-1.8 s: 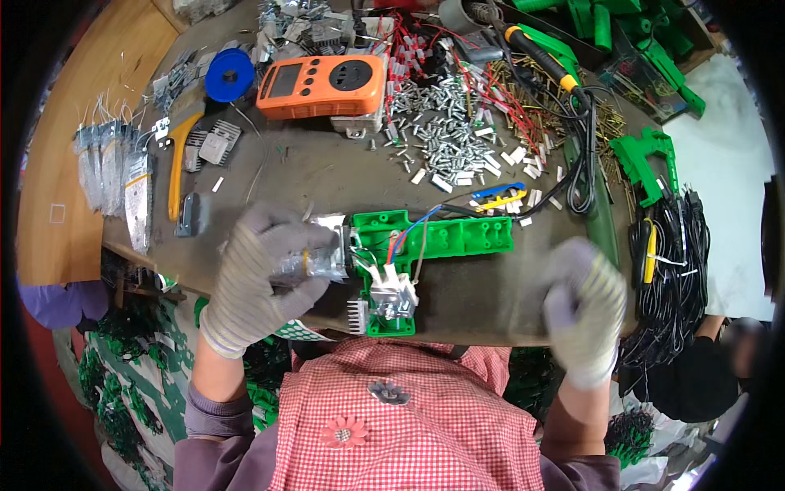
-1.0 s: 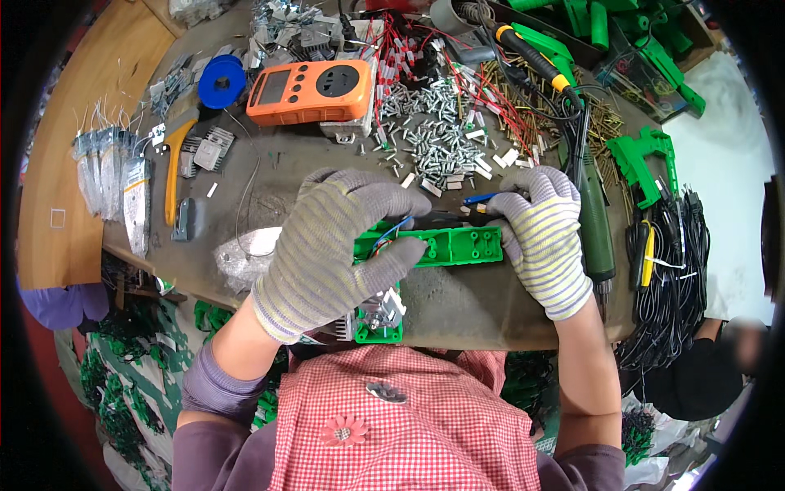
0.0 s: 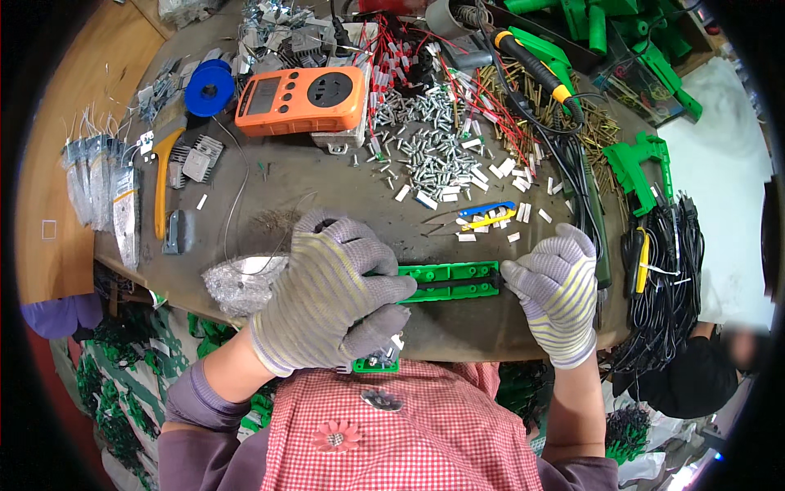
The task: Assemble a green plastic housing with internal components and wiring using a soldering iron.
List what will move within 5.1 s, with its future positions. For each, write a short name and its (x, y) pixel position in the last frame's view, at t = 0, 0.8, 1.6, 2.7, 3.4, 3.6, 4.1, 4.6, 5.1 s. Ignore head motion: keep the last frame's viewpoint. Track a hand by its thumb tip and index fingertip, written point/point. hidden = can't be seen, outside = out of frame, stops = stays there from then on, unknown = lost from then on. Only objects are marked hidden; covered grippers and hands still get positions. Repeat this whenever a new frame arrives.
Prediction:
green housing base with wiring and wrapped heating plate: (383, 285) (353, 279) (361, 273) (353, 274) (354, 274) (355, 275) (352, 276) (351, 275) (357, 276)
black power cord: (581, 196) (561, 210) stops
left hand: (396, 314)/(404, 290) (372, 381)/(361, 340) (371, 352)/(380, 318) (359, 378)/(354, 337) (353, 382)/(351, 354) (350, 388)/(352, 362) (340, 371)/(347, 358) (343, 373)/(345, 356) (349, 380)/(343, 350)
right hand: (515, 279)/(508, 273) (420, 321)/(419, 290) (409, 336)/(409, 317) (383, 353)/(361, 319) (384, 354)/(373, 329) (384, 354)/(377, 321) (378, 365)/(367, 345) (376, 361)/(373, 343) (382, 362)/(376, 342)

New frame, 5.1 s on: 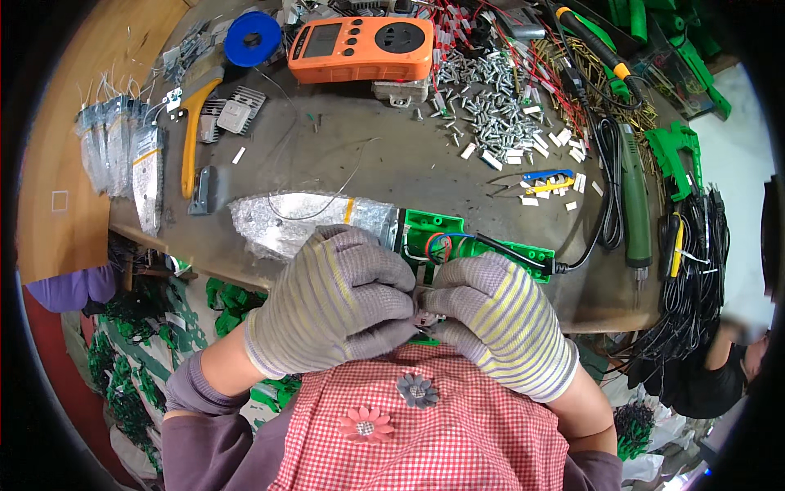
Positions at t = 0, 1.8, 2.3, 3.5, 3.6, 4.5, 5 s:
green housing base with wiring and wrapped heating plate: (415, 236) (411, 244) (414, 241) (408, 246) (407, 247) (394, 248) (411, 245)
green housing cover: (671, 153) (671, 153) (671, 153) (671, 153) (671, 153) (666, 143) (607, 269)
left hand: (401, 351)/(399, 317) (411, 325)/(417, 311) (410, 329)/(411, 314) (396, 349)/(409, 310) (399, 350)/(412, 309) (402, 345)/(407, 317) (418, 318)/(413, 308)
right hand: (438, 330)/(435, 307) (514, 235)/(510, 213) (463, 262)/(463, 243) (550, 287)/(556, 265) (511, 285)/(516, 254) (668, 153)/(679, 130) (603, 284)/(633, 228)

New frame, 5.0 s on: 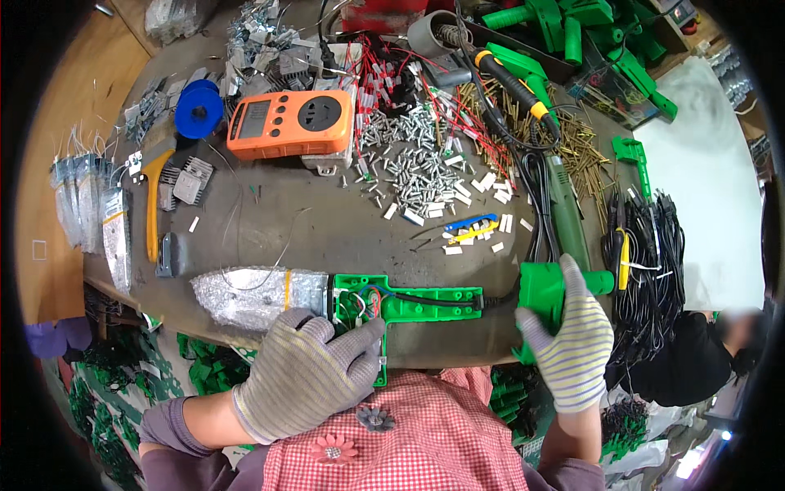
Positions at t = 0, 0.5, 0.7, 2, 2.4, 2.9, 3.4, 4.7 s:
green housing base with wiring and wrapped heating plate: (351, 301) (360, 294) (360, 292) (363, 289) (334, 322) (336, 321) (334, 315) (318, 303)
green housing cover: (549, 298) (587, 329) (458, 311) (427, 331) (393, 327) (383, 318) (383, 315) (365, 309)
left hand: (363, 364)/(358, 356) (370, 388)/(371, 351) (372, 380)/(370, 352) (376, 373)/(376, 341) (357, 381)/(358, 275) (348, 368)/(346, 244) (347, 367)/(340, 235) (332, 366)/(365, 309)
right hand: (544, 315)/(568, 260) (563, 298)/(574, 272) (430, 313)/(436, 273) (400, 328)/(432, 275) (407, 328)/(417, 258) (356, 323)/(371, 256) (373, 296)/(405, 254) (452, 359)/(434, 324)

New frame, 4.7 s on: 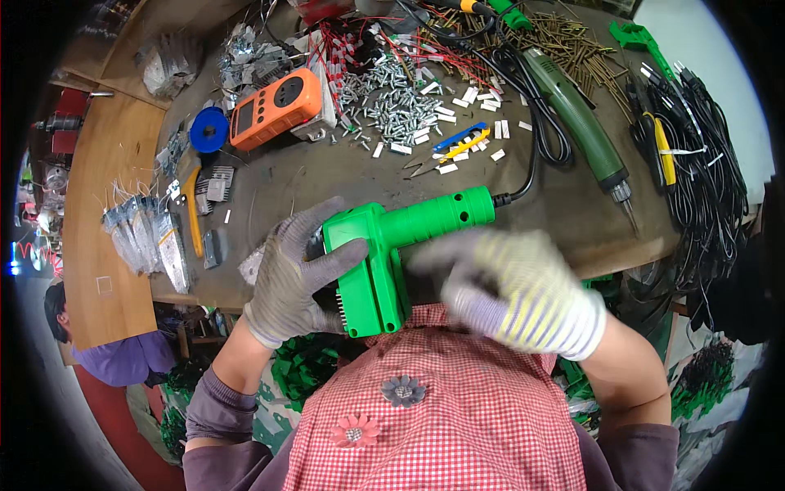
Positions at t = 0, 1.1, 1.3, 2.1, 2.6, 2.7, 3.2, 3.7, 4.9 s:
green housing base with wiring and wrapped heating plate: (329, 252) (353, 251) (326, 260) (345, 336) (350, 345) (348, 342) (311, 273) (342, 261) (326, 259)
green housing cover: (380, 252) (377, 251) (370, 259) (410, 333) (414, 346) (412, 343) (364, 271) (393, 261) (371, 263)
black power cord: (540, 113) (540, 113) (540, 113) (540, 113) (540, 113) (540, 113) (541, 107) (559, 125) (485, 99)
left hand: (361, 317)/(367, 246) (446, 293)/(390, 128) (363, 324)/(321, 194) (327, 350)/(350, 330) (325, 357)/(348, 333) (322, 356)/(344, 322) (308, 291)/(315, 217) (437, 264)/(444, 203) (323, 287)/(334, 213)
right hand: (451, 278)/(429, 244) (399, 241)/(409, 209) (402, 246)/(420, 207) (455, 322)/(469, 267) (457, 349)/(474, 274) (455, 348)/(481, 272) (503, 208)/(501, 190) (481, 228)/(493, 213) (411, 179)/(428, 166)

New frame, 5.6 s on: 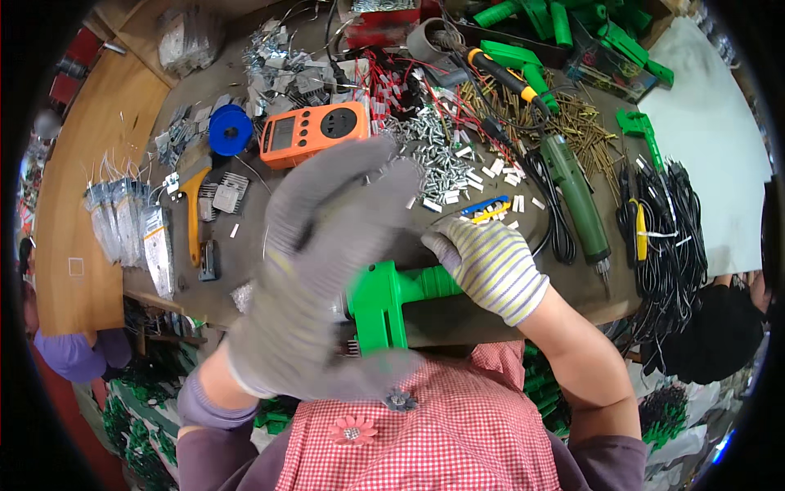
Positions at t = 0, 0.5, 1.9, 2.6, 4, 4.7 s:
green housing cover: (385, 301) (403, 308) (377, 310) stops
left hand: (409, 339)/(419, 210) (470, 309)/(476, 201) (396, 186)/(391, 183) (363, 277)/(372, 262) (344, 324)/(337, 319) (367, 388)/(361, 374)
right hand: (426, 244)/(442, 241) (436, 123)/(435, 110) (441, 325)/(438, 317) (439, 334)/(441, 318) (446, 185)/(434, 178) (436, 333)/(428, 308)

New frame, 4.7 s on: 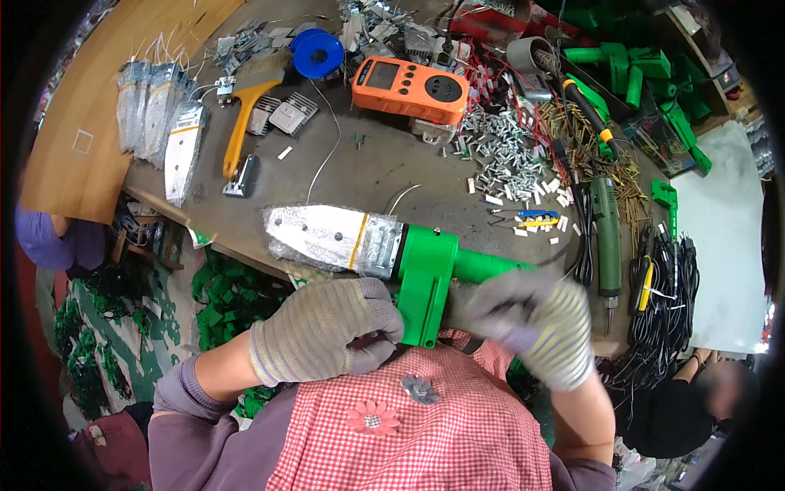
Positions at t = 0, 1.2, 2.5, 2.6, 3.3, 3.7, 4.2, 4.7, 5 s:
left hand: (387, 355)/(387, 339) (436, 167)/(436, 156) (485, 294)/(519, 269) (487, 295)/(521, 269) (430, 369)/(475, 271) (430, 357)/(455, 254) (432, 354)/(460, 252) (387, 340)/(443, 243) (388, 347)/(435, 243)
right hand: (483, 313)/(483, 286) (523, 207)/(523, 182) (630, 208)/(633, 202) (629, 207)/(632, 202) (633, 228)/(638, 209) (493, 271)/(485, 251) (465, 265)/(454, 246) (527, 189)/(527, 172) (487, 286)/(482, 266)

